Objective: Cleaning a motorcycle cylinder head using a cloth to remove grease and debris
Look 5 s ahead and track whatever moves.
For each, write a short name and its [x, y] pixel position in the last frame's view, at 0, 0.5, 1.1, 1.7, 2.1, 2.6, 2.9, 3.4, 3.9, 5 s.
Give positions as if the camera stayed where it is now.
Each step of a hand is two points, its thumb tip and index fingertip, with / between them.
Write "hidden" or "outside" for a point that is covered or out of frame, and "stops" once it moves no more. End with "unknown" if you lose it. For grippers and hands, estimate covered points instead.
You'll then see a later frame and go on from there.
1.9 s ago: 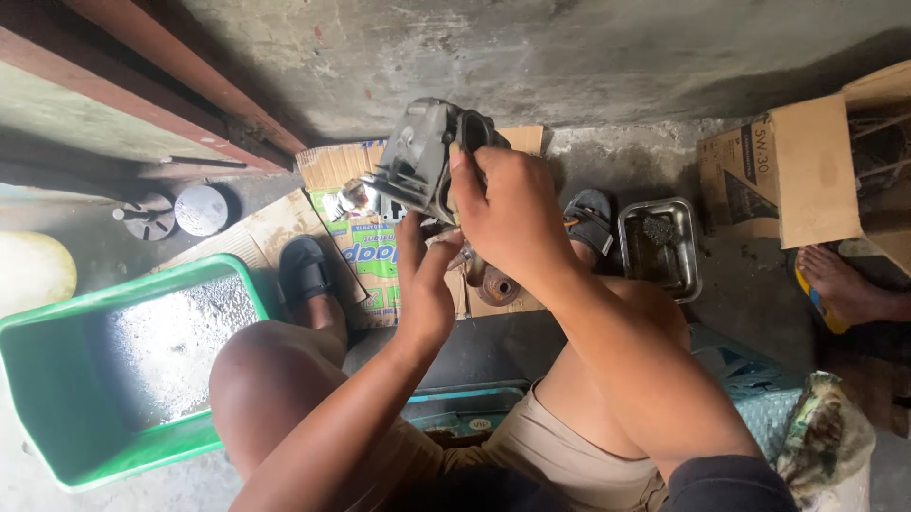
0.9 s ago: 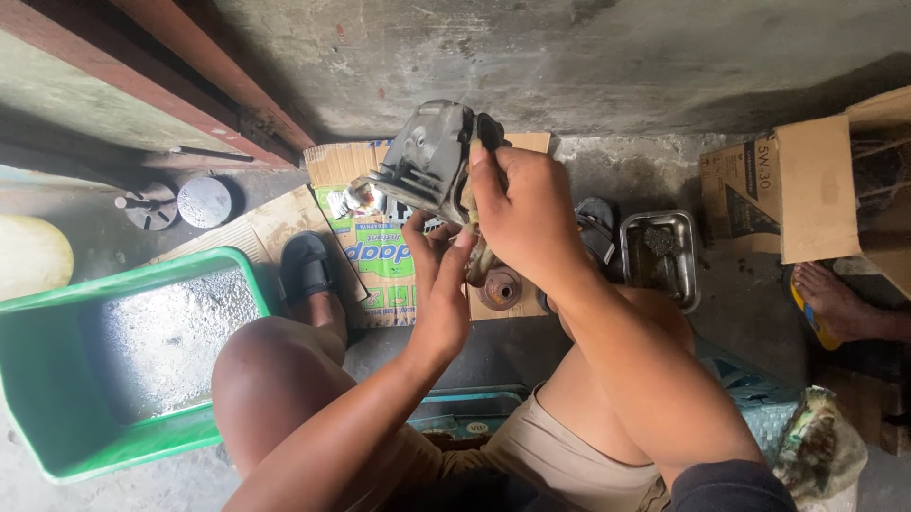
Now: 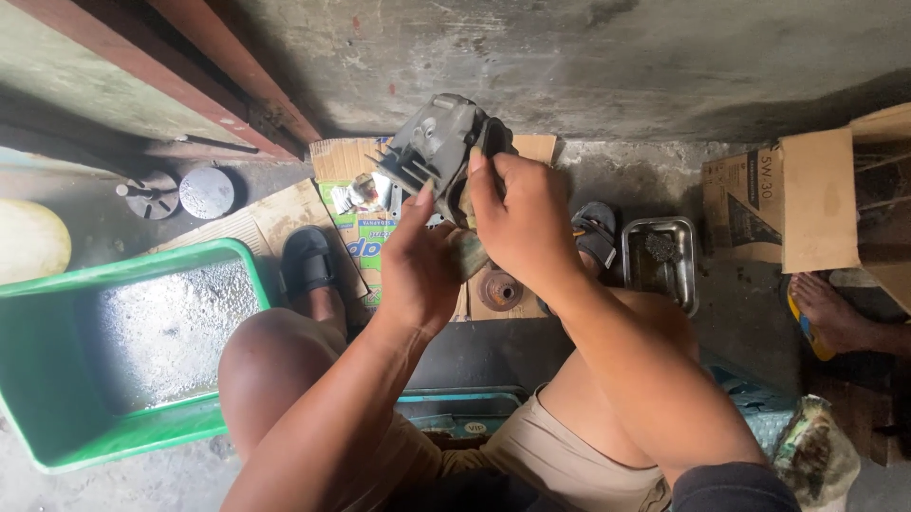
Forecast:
gray metal cylinder head: [448, 158] [445, 169] [448, 180] [461, 207] [447, 208] [418, 190] [415, 197] [414, 205] [405, 207] [413, 189]
small stained cloth: [470, 245] [462, 263] [485, 265] [498, 223] [509, 198] [400, 241] [437, 242] [434, 222] [424, 223] [406, 207]
left hand: [424, 183]/[443, 178] [426, 189]/[422, 197] [471, 203]/[378, 201] [425, 185]/[451, 167] [400, 188]/[460, 162] [379, 192]/[374, 164] [365, 190]/[383, 166] [373, 184]/[391, 154] [367, 186]/[403, 161] [362, 182]/[345, 166]
right hand: [478, 154]/[487, 205] [466, 173]/[484, 219] [479, 164]/[499, 211] [508, 194]/[514, 244] [512, 231]/[520, 230] [426, 265]/[424, 252] [472, 230]/[476, 220] [452, 244]/[454, 233] [439, 252]/[448, 228] [438, 231]/[452, 230]

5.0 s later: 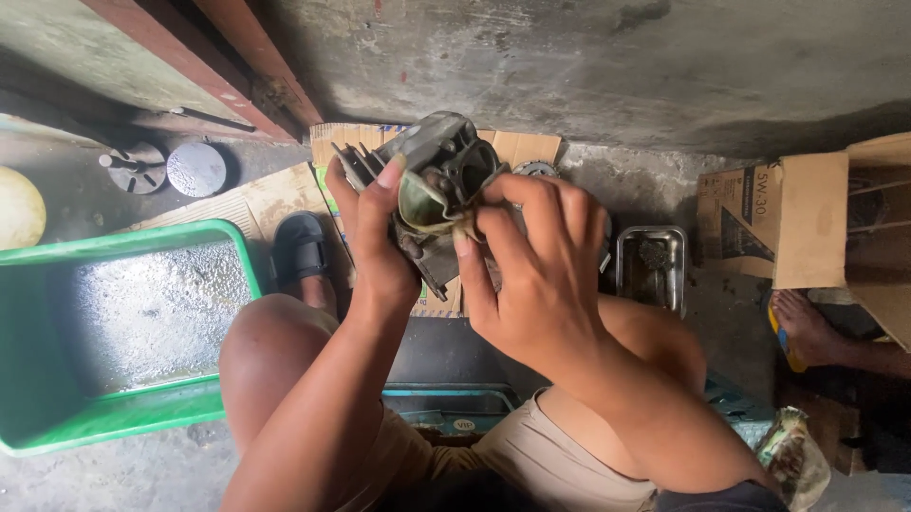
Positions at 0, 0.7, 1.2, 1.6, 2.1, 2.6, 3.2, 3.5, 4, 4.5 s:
gray metal cylinder head: [433, 185] [429, 206] [432, 199] [437, 205] [399, 161] [415, 167] [419, 174] [437, 185] [428, 175] [419, 190]
small stained cloth: [434, 206] [460, 176] [474, 183] [457, 192] [418, 215] [426, 196] [426, 210] [439, 173] [419, 197] [497, 174]
left hand: [385, 176]/[361, 156] [390, 173]/[389, 176] [392, 177]/[380, 156] [392, 162]/[450, 168] [330, 144]/[397, 122] [351, 153]/[416, 145] [355, 154]/[427, 159] [375, 152]/[407, 158] [361, 147]/[426, 138] [346, 151]/[404, 155]
right hand: [468, 233]/[478, 233] [482, 225]/[474, 229] [477, 225]/[488, 228] [471, 238]/[467, 233] [438, 281]/[426, 240] [429, 250]/[420, 227] [413, 254]/[403, 240] [464, 195]/[455, 180] [435, 231]/[430, 211] [523, 202]/[520, 209]

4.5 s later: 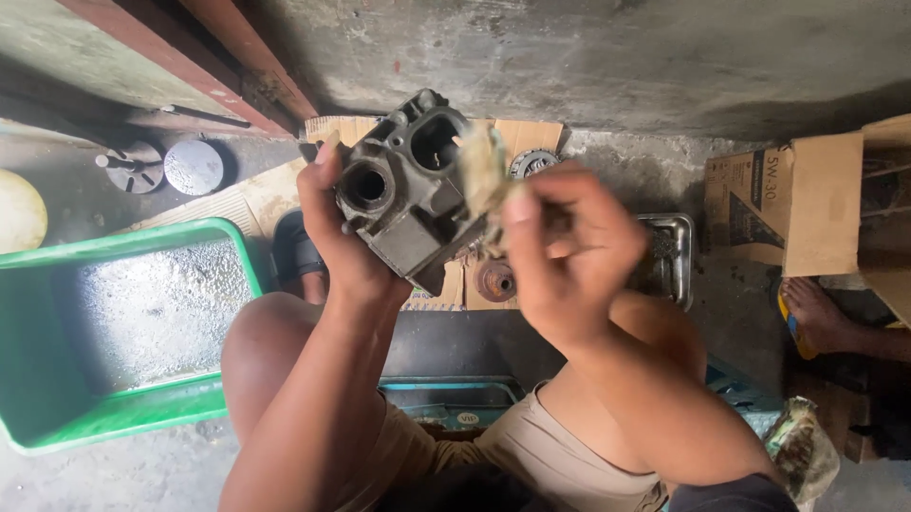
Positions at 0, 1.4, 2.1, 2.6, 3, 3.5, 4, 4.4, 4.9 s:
gray metal cylinder head: [406, 191] [397, 179] [403, 166] [401, 166] [408, 170] [416, 170] [407, 173] [399, 171] [398, 166]
small stained cloth: [484, 174] [413, 199] [406, 210] [407, 217] [406, 216] [432, 218] [447, 218] [436, 191] [452, 213]
left hand: [329, 152]/[389, 155] [313, 148]/[352, 148] [321, 143]/[382, 128] [329, 147]/[400, 130] [337, 150]/[407, 137] [353, 149]/[418, 145] [335, 147]/[389, 137] [312, 142]/[373, 121] [295, 131]/[362, 102]
right hand: [512, 203]/[510, 209] [434, 236]/[425, 222] [404, 265]/[391, 238] [403, 243]/[382, 231] [406, 248]/[391, 234] [422, 220]/[428, 197] [444, 240]/[446, 242] [430, 241]/[426, 209] [462, 227]/[457, 210]

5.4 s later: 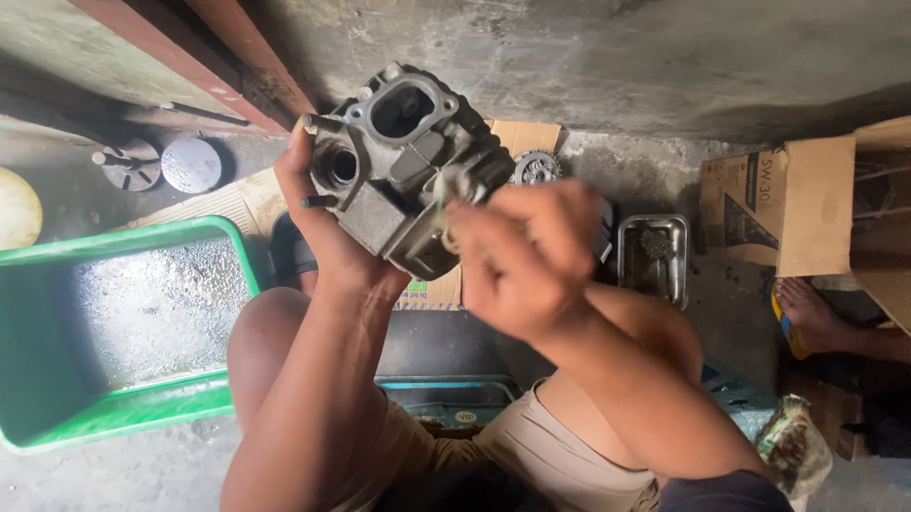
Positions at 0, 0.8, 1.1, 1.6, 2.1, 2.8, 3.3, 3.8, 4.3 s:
gray metal cylinder head: [401, 168] [401, 167] [393, 168] [399, 183] [398, 184] [416, 187] [408, 184] [409, 187] [402, 190]
small stained cloth: [453, 202] [431, 215] [410, 243] [474, 164] [466, 184] [533, 174] [490, 183] [510, 184] [485, 184]
left hand: [303, 130]/[358, 114] [300, 134]/[359, 108] [288, 134]/[356, 108] [310, 143]/[354, 131] [306, 154]/[344, 150] [325, 152]/[364, 150] [325, 158]/[359, 162] [321, 160]/[353, 170] [317, 160]/[359, 151]
right hand: [468, 217]/[460, 217] [420, 264]/[412, 246] [420, 284]/[412, 275] [502, 190]/[509, 165] [468, 221]/[469, 212] [554, 177]/[553, 179] [506, 200]/[497, 198] [527, 183]/[512, 194] [488, 212]/[490, 213]

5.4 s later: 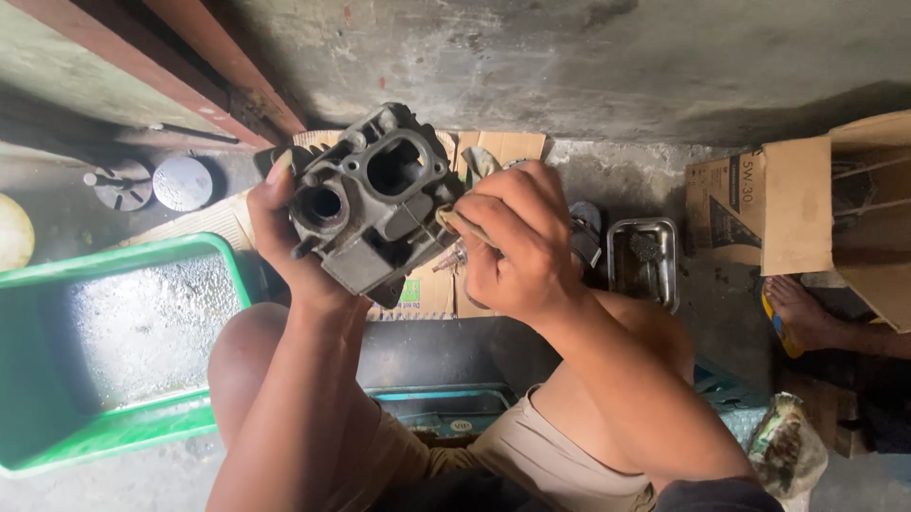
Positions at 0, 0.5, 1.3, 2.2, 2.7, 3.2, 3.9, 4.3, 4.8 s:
gray metal cylinder head: [370, 201] [378, 204] [377, 204] [377, 203] [380, 200] [366, 207] [375, 209] [404, 203] [383, 200]
small stained cloth: [461, 199] [455, 238] [495, 209] [468, 204] [474, 198] [471, 197] [464, 224] [451, 241] [462, 213]
left hand: [284, 177]/[332, 157] [287, 173]/[337, 156] [284, 174]/[332, 155] [278, 184]/[324, 168] [285, 172]/[329, 163] [276, 185]/[313, 184] [280, 183]/[316, 181] [321, 168]/[363, 169] [300, 179]/[341, 171]
right hand: [462, 213]/[461, 214] [447, 241]/[450, 243] [506, 229]/[499, 225] [461, 265]/[458, 264] [483, 237]/[484, 234] [460, 233]/[461, 242] [464, 246]/[468, 257] [458, 259]/[457, 265] [474, 244]/[466, 233]

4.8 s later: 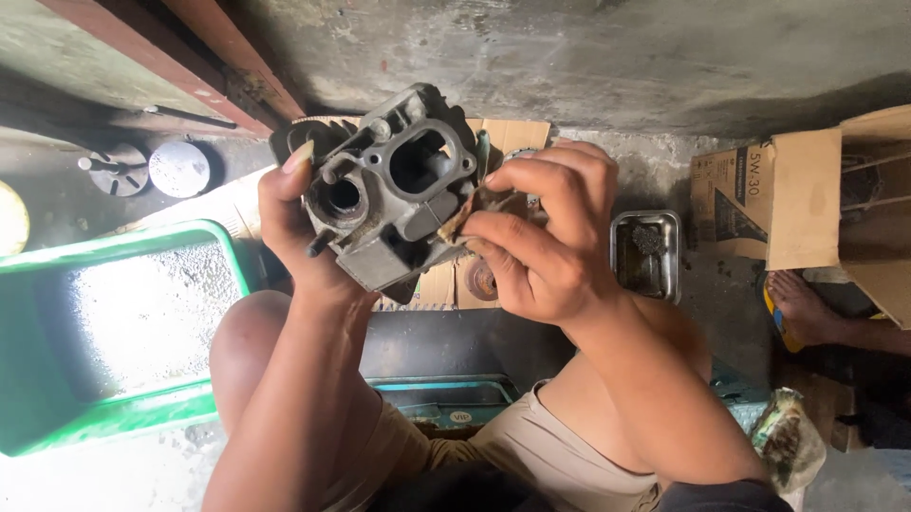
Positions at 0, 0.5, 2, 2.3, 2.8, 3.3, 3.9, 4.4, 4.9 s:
gray metal cylinder head: [384, 188] [387, 181] [381, 176] [386, 175] [396, 190] [423, 195] [444, 220] [431, 225] [409, 224]
small stained cloth: [467, 202] [469, 182] [449, 206] [451, 218] [441, 250] [458, 236] [479, 206] [464, 218] [447, 220]
left hand: [298, 165]/[341, 156] [293, 157]/[329, 154] [299, 149]/[330, 159] [305, 146]/[338, 164] [324, 145]/[383, 157] [358, 135]/[433, 146] [400, 139]/[438, 148] [396, 159]/[433, 156] [379, 169]/[418, 197]
right hand: [479, 234]/[470, 223] [479, 212]/[479, 194] [428, 238]/[427, 220] [429, 229]/[436, 213] [436, 218]/[432, 229] [440, 225]/[456, 226] [457, 201]/[477, 210] [444, 215]/[468, 224] [434, 220]/[442, 218]

